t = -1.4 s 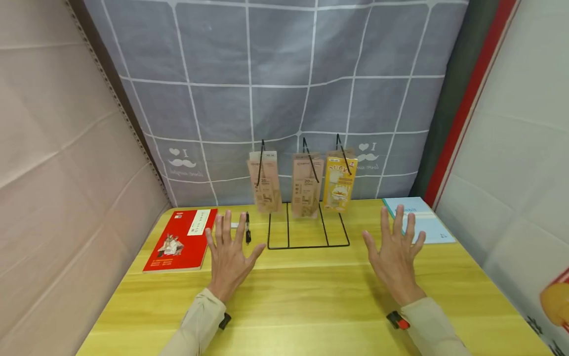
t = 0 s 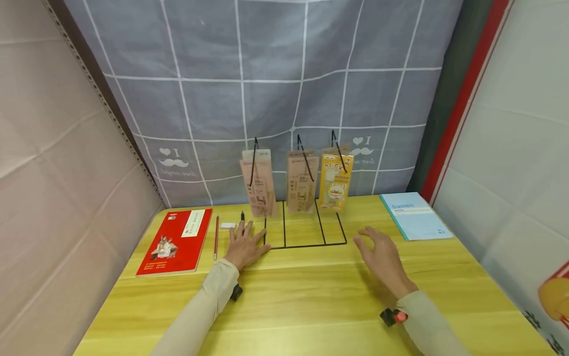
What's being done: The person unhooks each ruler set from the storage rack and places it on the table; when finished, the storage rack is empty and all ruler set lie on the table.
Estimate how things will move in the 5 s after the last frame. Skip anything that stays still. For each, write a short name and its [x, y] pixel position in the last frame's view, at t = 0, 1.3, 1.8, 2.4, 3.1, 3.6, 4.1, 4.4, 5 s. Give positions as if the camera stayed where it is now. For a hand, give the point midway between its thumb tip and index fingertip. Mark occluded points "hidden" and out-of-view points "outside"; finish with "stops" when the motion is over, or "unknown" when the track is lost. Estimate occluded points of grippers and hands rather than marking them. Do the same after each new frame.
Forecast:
yellow cartoon ruler set: [334, 181] [336, 186] [341, 205] [352, 227] [398, 266] [404, 276] [405, 277] stops
right hand: [358, 235] [346, 184] [354, 200] [366, 223] [409, 253] [411, 262] [412, 263] [414, 264] [405, 227]

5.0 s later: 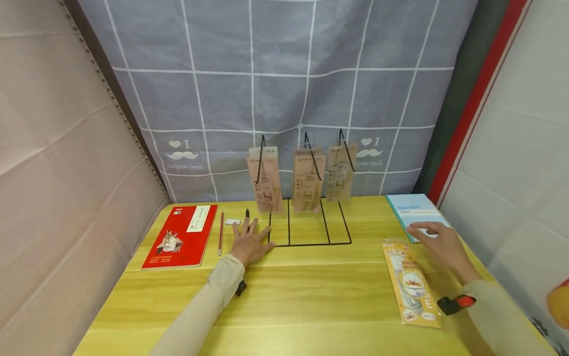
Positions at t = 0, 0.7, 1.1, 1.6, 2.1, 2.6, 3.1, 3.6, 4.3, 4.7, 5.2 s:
grey 20 cm ruler set: [340, 174] [340, 174] [331, 172] [333, 174] [338, 179] [344, 194] [349, 209] [356, 223] [366, 271] [369, 290] [369, 293]
right hand: [411, 229] [364, 173] [353, 165] [354, 168] [360, 175] [365, 190] [371, 204] [378, 220] [379, 255] [378, 270] [379, 276]

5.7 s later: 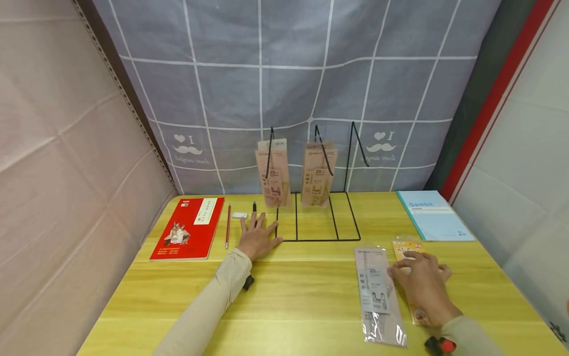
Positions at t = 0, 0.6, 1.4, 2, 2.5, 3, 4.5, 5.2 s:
pink 20 cm ruler set: [317, 177] [317, 177] [317, 178] [319, 183] [322, 196] [326, 206] [336, 274] [337, 291]
right hand: [394, 271] [379, 218] [334, 167] [335, 171] [337, 182] [342, 192] [350, 253] [349, 267]

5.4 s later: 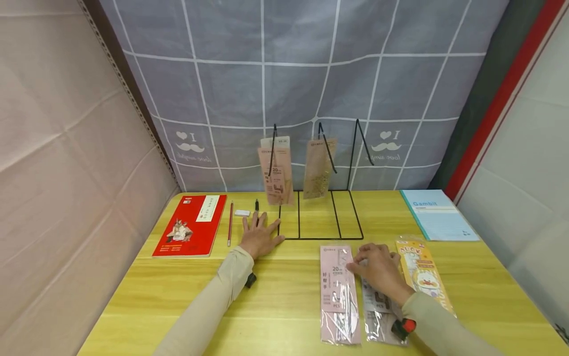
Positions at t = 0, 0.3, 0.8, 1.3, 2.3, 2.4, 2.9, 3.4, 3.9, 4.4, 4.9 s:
plain grey-beige ruler set: [318, 168] [318, 168] [318, 168] [318, 168] [317, 168] [318, 168] [321, 180] [327, 193] [333, 208] [333, 221] [299, 272]
right hand: [352, 270] [354, 273] [355, 227] [346, 171] [331, 162] [331, 164] [333, 170] [340, 182] [345, 198] [346, 214] [313, 259]

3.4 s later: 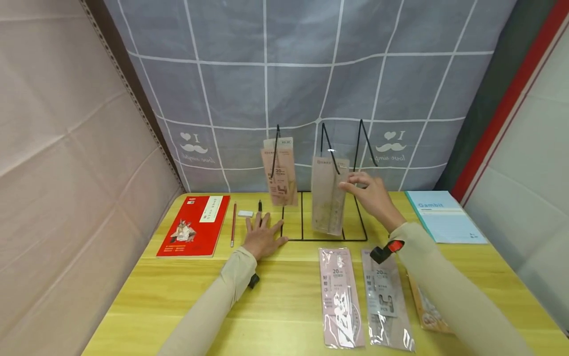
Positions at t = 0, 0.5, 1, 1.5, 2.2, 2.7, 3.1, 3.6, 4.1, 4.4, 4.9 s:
plain grey-beige ruler set: [329, 196] [333, 211] [333, 225] [300, 275] [292, 294] [291, 304] stops
right hand: [343, 184] [348, 200] [348, 216] [315, 262] [306, 276] [305, 284] [304, 287] [329, 244] [361, 230] [356, 231] [362, 232]

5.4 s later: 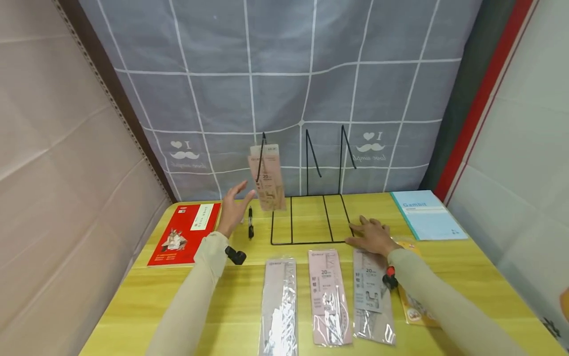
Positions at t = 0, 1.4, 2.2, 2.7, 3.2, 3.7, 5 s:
pink 20 cm ruler set: [267, 183] [269, 210] [256, 256] [235, 294] [235, 304] stops
left hand: [250, 186] [257, 212] [241, 257] [221, 293] [225, 301] [226, 304] [240, 201]

